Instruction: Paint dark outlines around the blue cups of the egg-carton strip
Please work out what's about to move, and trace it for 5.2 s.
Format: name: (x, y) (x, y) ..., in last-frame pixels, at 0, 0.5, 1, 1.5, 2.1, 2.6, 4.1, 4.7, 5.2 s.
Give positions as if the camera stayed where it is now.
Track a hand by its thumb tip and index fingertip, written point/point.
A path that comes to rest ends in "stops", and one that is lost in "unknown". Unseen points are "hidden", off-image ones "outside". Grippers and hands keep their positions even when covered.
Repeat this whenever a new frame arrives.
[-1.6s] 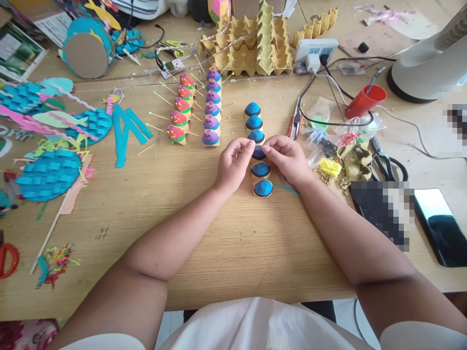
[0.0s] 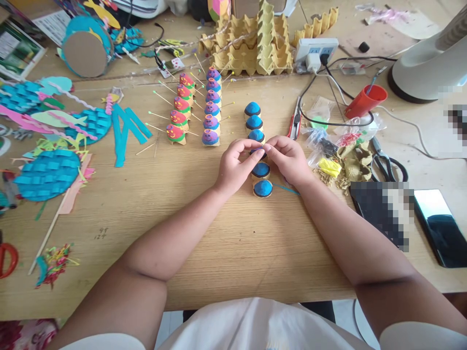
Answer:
left hand: (264, 149)/(261, 147) (260, 145)/(256, 154) (252, 139)/(255, 150) (260, 146)/(258, 149) (252, 139)/(255, 150) (256, 142)/(256, 147) (259, 145)/(259, 145) (262, 149)/(261, 145) (261, 149)/(259, 144)
right hand: (262, 146)/(265, 154) (269, 139)/(263, 155) (260, 149)/(262, 151) (264, 143)/(263, 155) (261, 147)/(262, 150) (261, 145)/(263, 152) (265, 143)/(262, 152) stops

